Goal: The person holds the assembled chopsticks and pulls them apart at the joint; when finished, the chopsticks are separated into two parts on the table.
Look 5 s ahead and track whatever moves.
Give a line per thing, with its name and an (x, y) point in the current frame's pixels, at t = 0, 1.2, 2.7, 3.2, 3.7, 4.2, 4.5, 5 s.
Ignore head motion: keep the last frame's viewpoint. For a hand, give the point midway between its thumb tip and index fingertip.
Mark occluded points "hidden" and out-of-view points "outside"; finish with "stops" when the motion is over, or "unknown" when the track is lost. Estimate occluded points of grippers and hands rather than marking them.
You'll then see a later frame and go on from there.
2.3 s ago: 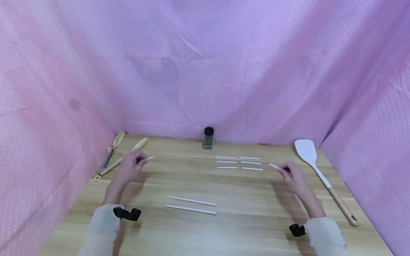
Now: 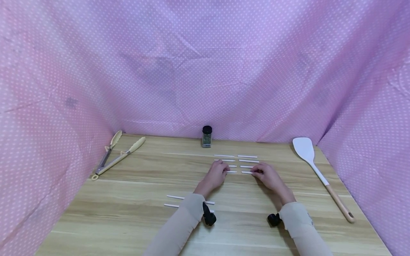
white chopstick tip half: (177, 197) (177, 197) (177, 197) (181, 202) (183, 201) (187, 195) (193, 189) (199, 185)
white chopstick handle half: (207, 202) (207, 202) (207, 202) (205, 204) (206, 203) (209, 195) (215, 189) (218, 185)
left hand: (227, 173) (222, 173) (176, 197) (177, 201) (178, 202) (182, 197) (192, 192) (201, 189)
right hand: (251, 174) (246, 175) (212, 201) (210, 205) (210, 207) (214, 199) (216, 193) (211, 190)

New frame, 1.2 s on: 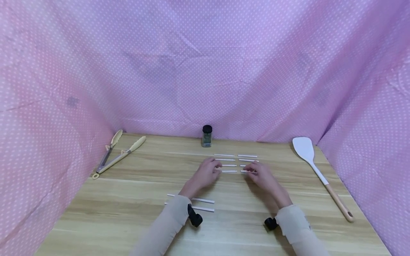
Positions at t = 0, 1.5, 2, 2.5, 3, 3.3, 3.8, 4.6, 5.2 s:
white chopstick tip half: (176, 196) (176, 196) (179, 197) (181, 196) (185, 191) (190, 185) (196, 181) (198, 180) (183, 176)
white chopstick handle half: (203, 201) (203, 201) (203, 201) (203, 200) (207, 192) (212, 186) (216, 182) (216, 182) (242, 178)
left hand: (220, 170) (174, 193) (175, 196) (176, 198) (180, 192) (189, 188) (199, 185) (200, 184) unknown
right hand: (244, 173) (209, 198) (208, 201) (207, 203) (211, 196) (213, 189) (208, 186) (210, 185) unknown

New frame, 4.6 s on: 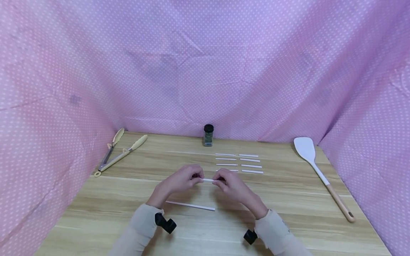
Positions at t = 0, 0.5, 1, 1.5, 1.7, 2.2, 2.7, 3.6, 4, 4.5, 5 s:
white chopstick tip half: (199, 179) (184, 175) (171, 171) (208, 178) (219, 180) (227, 179) stops
white chopstick handle half: (217, 181) (244, 178) (267, 174) (261, 178) (258, 179) (255, 179) stops

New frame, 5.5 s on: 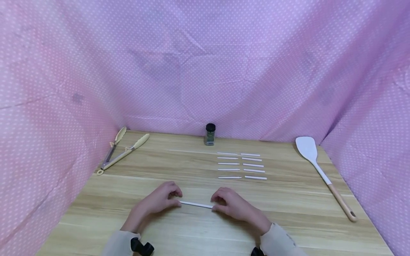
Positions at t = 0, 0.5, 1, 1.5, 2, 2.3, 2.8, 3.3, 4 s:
white chopstick tip half: (182, 203) (184, 201) (194, 188) (205, 175) (207, 174) (207, 175) (207, 174) (162, 153) (208, 175)
white chopstick handle half: (205, 206) (206, 204) (217, 189) (224, 179) (225, 177) (226, 178) (226, 178) (243, 180) (263, 182)
left hand: (180, 203) (180, 203) (192, 191) (206, 178) (209, 178) (209, 179) (209, 178) (165, 156) (207, 178)
right hand: (210, 207) (210, 209) (219, 193) (217, 182) (217, 180) (218, 181) (220, 181) unknown

